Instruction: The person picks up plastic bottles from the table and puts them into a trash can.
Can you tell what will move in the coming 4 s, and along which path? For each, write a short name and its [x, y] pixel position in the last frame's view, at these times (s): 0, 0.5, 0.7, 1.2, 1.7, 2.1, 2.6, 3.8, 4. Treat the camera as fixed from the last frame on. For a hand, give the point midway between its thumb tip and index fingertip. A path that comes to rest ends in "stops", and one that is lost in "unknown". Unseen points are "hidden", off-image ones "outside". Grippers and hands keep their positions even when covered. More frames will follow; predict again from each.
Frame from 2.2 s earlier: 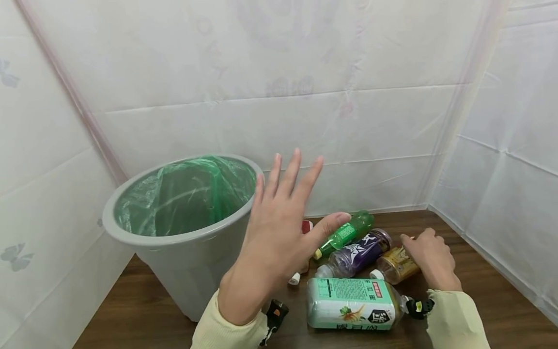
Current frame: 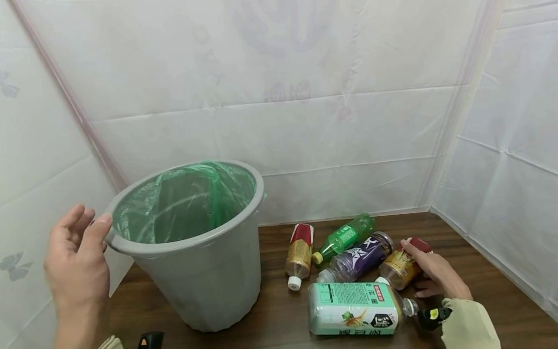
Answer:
red and gold label bottle: [405, 264] [406, 263] [407, 262] [411, 255] [413, 246] [410, 241] [403, 231] [364, 197] [356, 193]
left hand: [87, 211] [99, 212] [103, 211] [106, 211] [105, 211] [106, 210] [105, 209] [100, 209] [100, 209]
right hand: [409, 255] [402, 255] [403, 253] [410, 245] [415, 236] [414, 230] [409, 220] [369, 179] [361, 175]

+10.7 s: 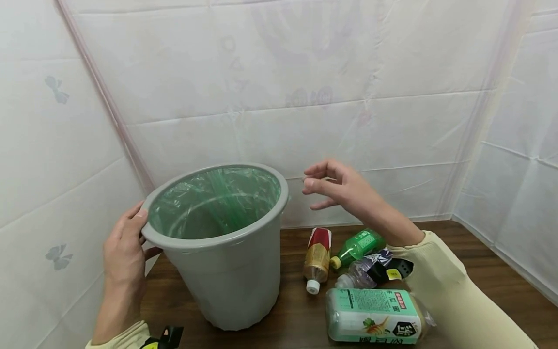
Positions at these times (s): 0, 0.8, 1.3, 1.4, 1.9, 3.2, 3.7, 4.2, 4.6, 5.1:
large bottle with mint green label: [377, 315] [377, 315] [377, 315] [377, 315] [377, 315] [377, 315] [377, 315] [375, 313] [366, 305] [355, 297]

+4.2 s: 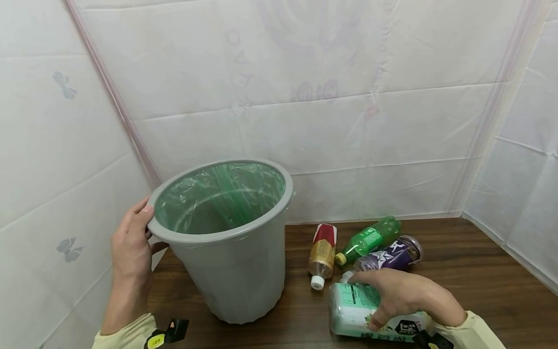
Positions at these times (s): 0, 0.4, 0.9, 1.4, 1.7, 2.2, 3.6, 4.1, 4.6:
large bottle with mint green label: [380, 311] [370, 303] [359, 294] [352, 285] [354, 284] [349, 269] [342, 226] [334, 216] [324, 200]
right hand: [354, 309] [344, 295] [334, 279] [335, 266] [336, 266] [340, 248] [346, 206] [343, 192] [334, 175]

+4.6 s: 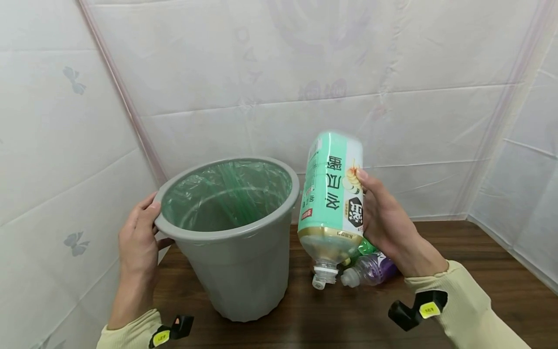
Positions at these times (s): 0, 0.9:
large bottle with mint green label: [331, 201] [307, 169]
right hand: [342, 175] [318, 143]

